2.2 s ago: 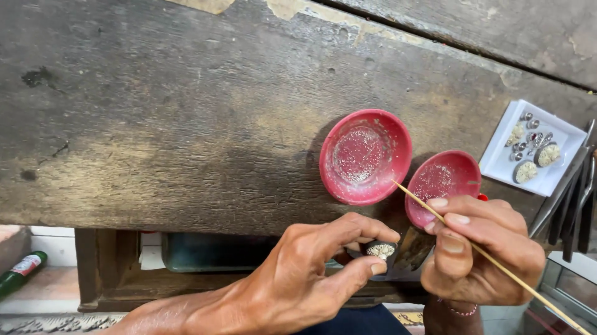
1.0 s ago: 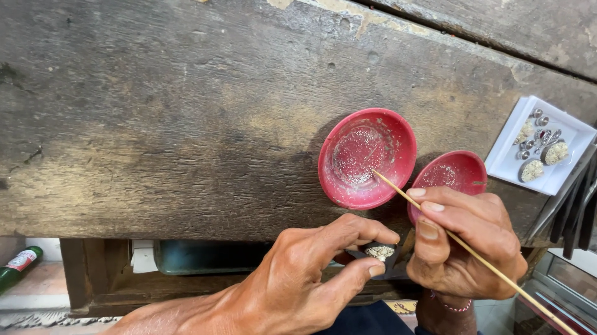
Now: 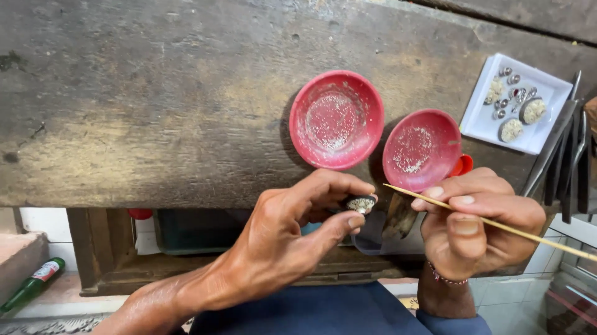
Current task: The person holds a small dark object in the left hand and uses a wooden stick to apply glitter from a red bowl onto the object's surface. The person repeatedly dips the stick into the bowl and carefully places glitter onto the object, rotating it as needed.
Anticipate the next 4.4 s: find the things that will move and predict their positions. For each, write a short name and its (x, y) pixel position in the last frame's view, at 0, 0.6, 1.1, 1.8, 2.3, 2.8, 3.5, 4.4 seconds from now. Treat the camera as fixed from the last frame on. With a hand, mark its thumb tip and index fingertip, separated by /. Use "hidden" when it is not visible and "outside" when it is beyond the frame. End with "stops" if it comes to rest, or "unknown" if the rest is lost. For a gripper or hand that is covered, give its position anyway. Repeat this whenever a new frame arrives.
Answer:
thin wooden stick: (494, 223) (493, 235) (491, 235) (488, 233) (489, 234) (492, 233) (494, 238) (492, 240)
right hand: (462, 207)/(468, 202) (451, 219)/(451, 213) (446, 219)/(448, 213) (446, 218)/(447, 213) (446, 218)/(445, 212) (449, 213)/(443, 208) (449, 221)/(450, 216) (444, 221)/(443, 215)

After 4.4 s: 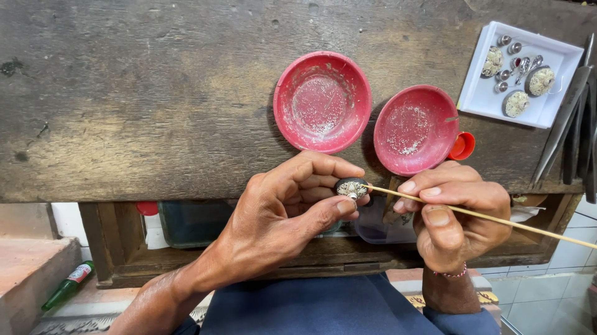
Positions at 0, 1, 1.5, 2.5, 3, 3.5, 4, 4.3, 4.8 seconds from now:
small dark oval piece with silver ornament: (352, 188) (351, 189) (351, 189) (354, 189) (356, 193) (366, 206) (366, 206) (365, 202) (365, 198)
thin wooden stick: (485, 217) (482, 219) (482, 219) (494, 219) (519, 231) (518, 215) (545, 212) (546, 207) (540, 203)
left hand: (351, 206)/(358, 176) (350, 206)/(357, 179) (350, 206)/(355, 178) (354, 206)/(350, 185) (358, 211)/(349, 188) (367, 223)/(366, 194) (369, 228)/(370, 195) (369, 228)/(370, 190) (366, 227)/(372, 184)
right hand: (435, 201)/(435, 195) (435, 207)/(435, 199) (436, 204)/(437, 199) (465, 209)/(466, 198) (492, 195)/(502, 191) (507, 175)/(505, 161) (532, 175)/(539, 163) (532, 171)/(541, 159) (529, 168)/(538, 156)

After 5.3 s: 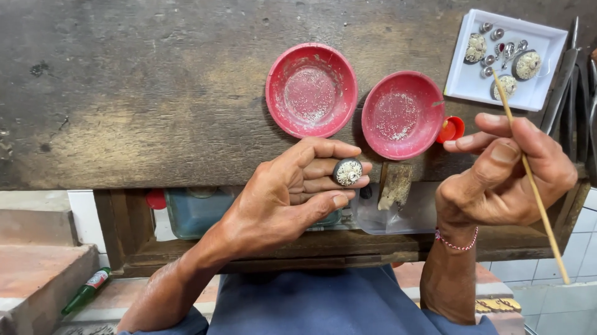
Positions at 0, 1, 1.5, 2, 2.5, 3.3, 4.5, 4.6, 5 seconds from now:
thin wooden stick: (530, 176) (585, 178) (582, 172) (582, 171) (580, 172) (585, 167) (476, 222) (476, 222) (471, 225)
left hand: (348, 201)/(357, 157) (350, 196)/(357, 160) (351, 199)/(358, 162) (350, 199)/(358, 163) (350, 199)/(358, 162) (353, 196)/(357, 165) (353, 189)/(353, 161) stops
right hand: (518, 144)/(523, 126) (529, 145)/(514, 145) (520, 134)/(505, 138) (519, 133)/(506, 135) (519, 136)/(508, 139) (548, 150)/(530, 147) (430, 200)/(419, 189) stops

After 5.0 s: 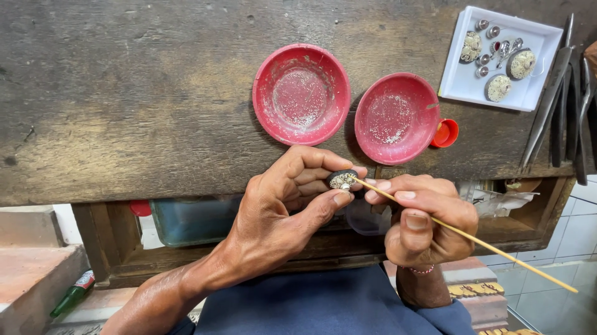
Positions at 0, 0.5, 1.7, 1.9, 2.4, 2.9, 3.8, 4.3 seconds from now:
thin wooden stick: (465, 234) (432, 259) (406, 262) (533, 247) (554, 196) (554, 197) (486, 206) (478, 202)
right hand: (419, 208)/(409, 197) (401, 229)/(396, 215) (390, 247)/(391, 234) (499, 212)/(490, 198) (510, 155)/(493, 154) (507, 156)/(493, 155) (453, 194)/(433, 187) (437, 189)/(421, 184)

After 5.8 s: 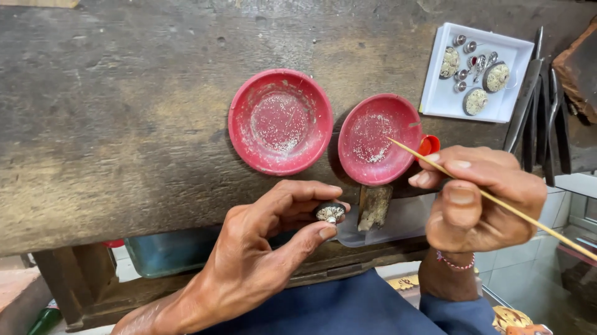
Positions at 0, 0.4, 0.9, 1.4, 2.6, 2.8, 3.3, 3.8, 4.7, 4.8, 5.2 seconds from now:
small dark oval piece with silver ornament: (330, 212) (321, 215) (302, 219) (297, 221) (297, 218) (297, 218) (306, 217) (313, 216) stops
thin wooden stick: (494, 199) (467, 190) (403, 196) (395, 205) (377, 206) (377, 205) (406, 226) (460, 221) (456, 211) stops
left hand: (332, 230)/(335, 194) (324, 232)/(326, 199) (300, 235)/(309, 208) (295, 236)/(304, 214) (296, 234)/(303, 210) (297, 234)/(303, 212) (306, 231)/(312, 202) (316, 232)/(319, 204) stops
right hand: (461, 177)/(463, 165) (454, 172)/(451, 171) (370, 177)/(383, 166) (345, 172)/(351, 170) (329, 176)/(338, 172) (328, 175)/(336, 171) (358, 194)/(363, 188) (431, 214)/(427, 206) (417, 206)/(406, 198) (413, 206)/(405, 198) (420, 204)/(406, 198)

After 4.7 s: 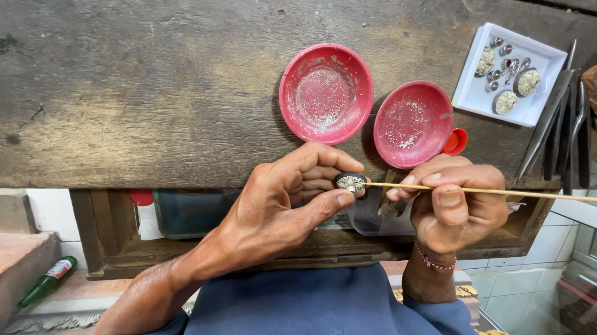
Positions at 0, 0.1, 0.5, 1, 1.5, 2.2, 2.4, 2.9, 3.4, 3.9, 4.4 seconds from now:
thin wooden stick: (485, 191) (485, 191) (486, 189) (483, 190) (485, 188) (521, 188) (514, 184) (504, 180) stops
right hand: (447, 183)/(435, 179) (444, 183)/(434, 179) (450, 182)/(435, 179) (445, 182)/(434, 180) (447, 179)/(435, 177) (492, 171)/(488, 165) (481, 166)/(478, 161) (473, 164)/(471, 162) stops

